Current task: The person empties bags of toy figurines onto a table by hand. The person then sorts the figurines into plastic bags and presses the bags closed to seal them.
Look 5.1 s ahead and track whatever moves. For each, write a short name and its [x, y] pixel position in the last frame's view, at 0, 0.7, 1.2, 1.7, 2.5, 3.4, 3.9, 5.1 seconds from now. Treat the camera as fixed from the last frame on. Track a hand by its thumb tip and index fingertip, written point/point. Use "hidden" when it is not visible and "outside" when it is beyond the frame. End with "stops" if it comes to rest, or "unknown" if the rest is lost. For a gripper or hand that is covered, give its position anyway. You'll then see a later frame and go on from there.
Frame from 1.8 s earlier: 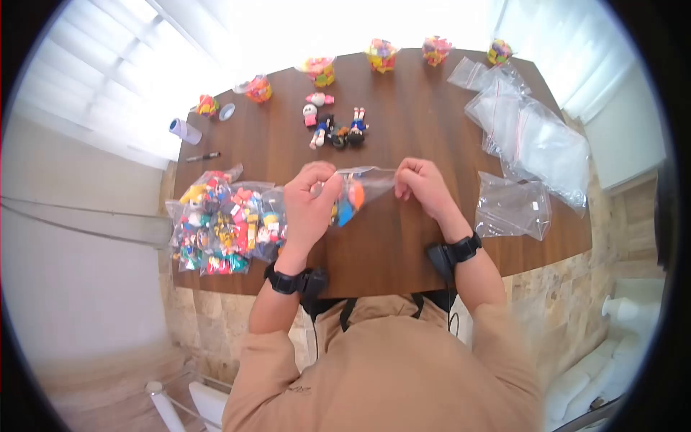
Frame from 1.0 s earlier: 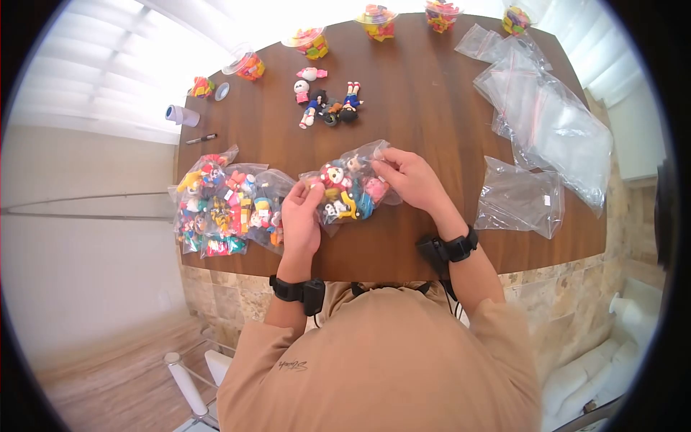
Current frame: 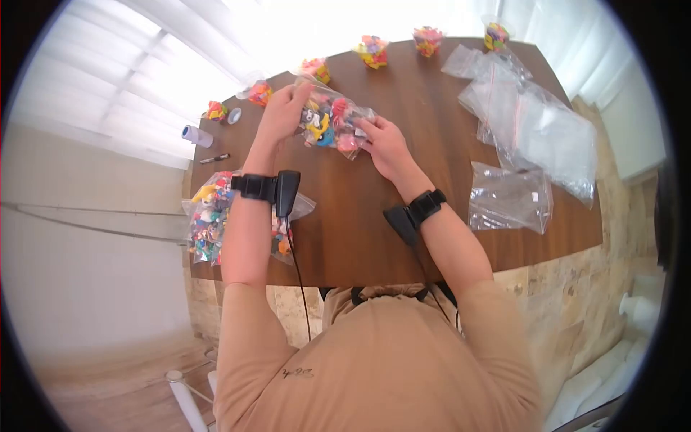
clear zip bag of figurines: [333, 119] [346, 123] [346, 119] [342, 91] [318, 130] [332, 200] [350, 219] [448, 195]
left hand: [308, 84]/[314, 95] [311, 96]/[326, 107] [311, 100]/[319, 108] [306, 38]/[303, 43] [257, 118]/[261, 116] [316, 207]/[310, 191] [316, 202]/[324, 208] [366, 237]/[366, 227]
right hand: [360, 119]/[356, 120] [373, 126]/[371, 124] [374, 126]/[374, 127] [372, 124]/[372, 121] [369, 114]/[358, 109] [393, 164]/[397, 140] [403, 172]/[400, 171] [495, 199]/[497, 192]

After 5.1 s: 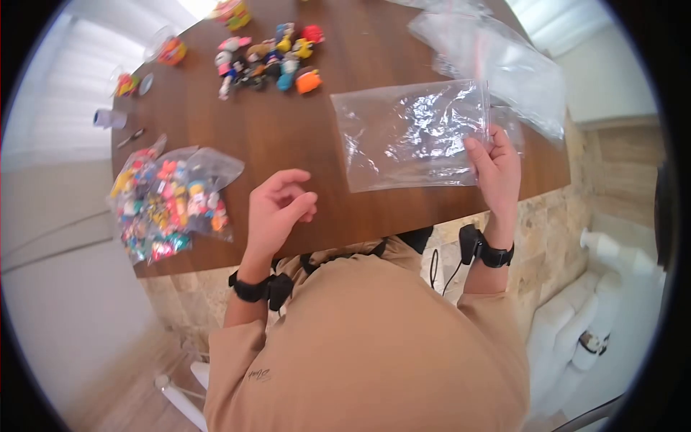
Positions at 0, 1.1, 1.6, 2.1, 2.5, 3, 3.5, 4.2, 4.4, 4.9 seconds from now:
clear zip bag of figurines: [412, 135] [504, 146] [497, 143] [479, 144] [491, 145] stops
clear zip bag of figurines: [205, 192] [205, 192] [205, 192] [205, 192] [208, 184] [247, 163] [281, 129] [276, 141] [275, 136] [278, 144]
left hand: [313, 196]/[311, 183] [495, 177]/[506, 139] [495, 181]/[503, 138] [463, 185]/[468, 144] [223, 191]/[195, 166] [226, 180]/[217, 149] [280, 147]/[281, 102] [271, 141]/[269, 107] [277, 129]/[263, 107] [290, 138]/[285, 130]
right hand: [467, 137]/[467, 129] [532, 165]/[537, 158] [500, 156]/[510, 131] [502, 153]/[507, 128] [373, 155]/[361, 123] [238, 137]/[239, 119] [291, 100]/[294, 101] [298, 120]/[301, 128] [284, 116]/[296, 124] [281, 125]/[298, 132]

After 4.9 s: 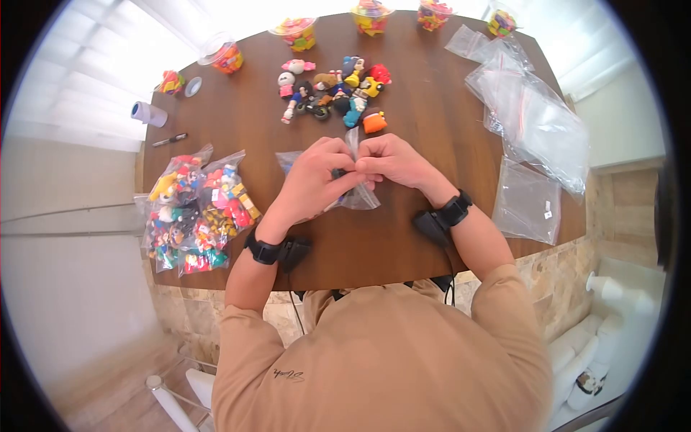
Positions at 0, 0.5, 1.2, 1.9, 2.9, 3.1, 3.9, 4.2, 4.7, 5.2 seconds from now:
clear zip bag of figurines: [337, 178] [332, 182] [332, 182] [332, 182] [328, 184] [331, 182] [333, 175] [331, 190] [322, 170] [300, 108]
blue, yellow and black figurine: hidden hidden hidden hidden hidden hidden [348, 166] [352, 191] [362, 174] [394, 134]
left hand: [360, 178]/[354, 170] [359, 175]/[351, 173] [358, 175]/[348, 174] [357, 176]/[346, 177] [353, 171]/[353, 167] [346, 162]/[346, 160] [306, 169]/[288, 157] [314, 163]/[314, 158] [315, 161]/[326, 148] [289, 92]/[296, 82]
right hand: [354, 164]/[366, 173] [358, 153]/[365, 170] [270, 366]/outside [527, 419]/[610, 86] [358, 163]/[362, 170] [369, 159]/[371, 168] [376, 176]/[359, 150] [373, 208]/[345, 166] [363, 190]/[349, 149] [385, 149]/[391, 124]

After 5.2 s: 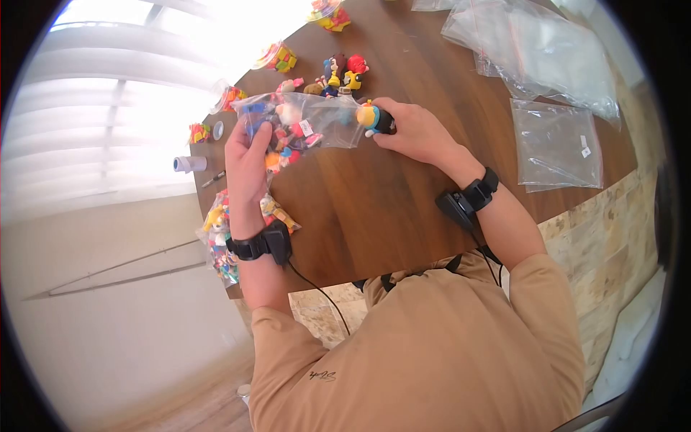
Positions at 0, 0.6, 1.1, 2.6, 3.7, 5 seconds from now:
clear zip bag of figurines: [297, 124] [307, 112] [294, 106] [274, 124] [349, 152] [376, 183]
blue, yellow and black figurine: [375, 119] [384, 96] [385, 95] [394, 64] stops
left hand: [263, 123]/[269, 111] [280, 86]/[276, 95] [259, 85]/[253, 89] [189, 130]/[204, 128] [300, 164]/[304, 163] [363, 199]/[355, 175]
right hand: [371, 137]/[372, 109] [380, 114]/[392, 94] [380, 111]/[395, 96] [391, 98]/[402, 67] [382, 106]/[376, 87] [384, 185]/[370, 163]

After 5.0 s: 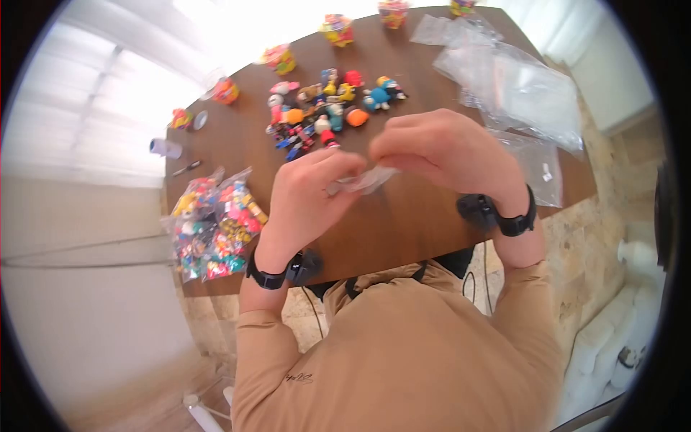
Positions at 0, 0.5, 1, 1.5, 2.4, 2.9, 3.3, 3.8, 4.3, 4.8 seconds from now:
clear zip bag of figurines: [365, 180] [452, 172] [520, 166] stops
clear zip bag of figurines: [238, 210] [238, 210] [238, 210] [243, 208] [293, 175] [381, 199] [363, 188] [365, 204] [354, 198] [365, 189]
left hand: [357, 189]/[355, 165] [386, 191]/[388, 187] [376, 219]/[376, 211] [264, 210]/[245, 185] [289, 207]/[258, 159] [392, 254]/[407, 224] [369, 232]/[368, 218] [379, 176]/[368, 175] [349, 171]/[353, 174] [330, 180]/[329, 175]
right hand: [388, 171]/[378, 150] [509, 148]/[506, 149] [543, 135]/[541, 113] [357, 154]/[354, 147] [354, 134]/[350, 144] [391, 159]/[391, 163] [393, 160]/[399, 166] [369, 164]/[379, 174] [374, 156]/[384, 164] [382, 135]/[396, 145]

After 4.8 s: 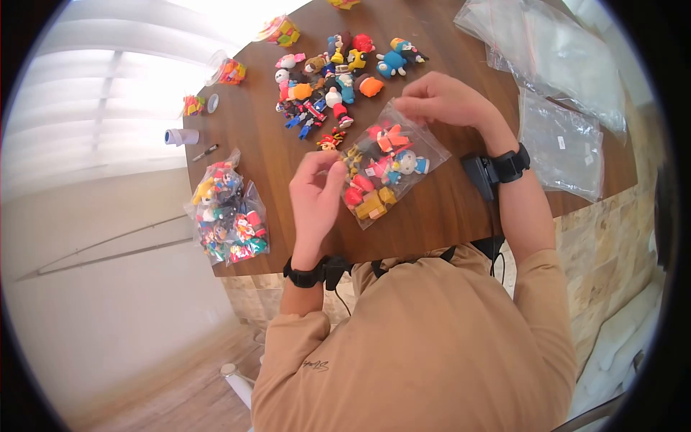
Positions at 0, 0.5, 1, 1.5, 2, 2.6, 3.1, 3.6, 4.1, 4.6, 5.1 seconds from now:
clear zip bag of figurines: [385, 165] [379, 162] [350, 138] [333, 76] [331, 68] [260, 45] [320, 115] [313, 170] [317, 190] [325, 213] [352, 206]
left hand: [340, 162]/[340, 156] [348, 188]/[339, 177] [317, 162]/[332, 147] [267, 48]/[276, 44] [271, 41]/[279, 42] [181, 41]/[205, 30] [262, 117]/[280, 104] [287, 161]/[291, 143] [285, 179]/[302, 174] [299, 211]/[303, 209] [339, 195]/[346, 191]
right hand: [396, 108]/[414, 118] [393, 128]/[404, 141] [387, 90]/[380, 107] [393, 71]/[387, 75] [393, 72]/[389, 67] [417, 55]/[416, 50] [390, 65]/[377, 67] [379, 77]/[370, 76] [383, 85]/[377, 80] [398, 95]/[392, 86] [418, 90]/[414, 90]

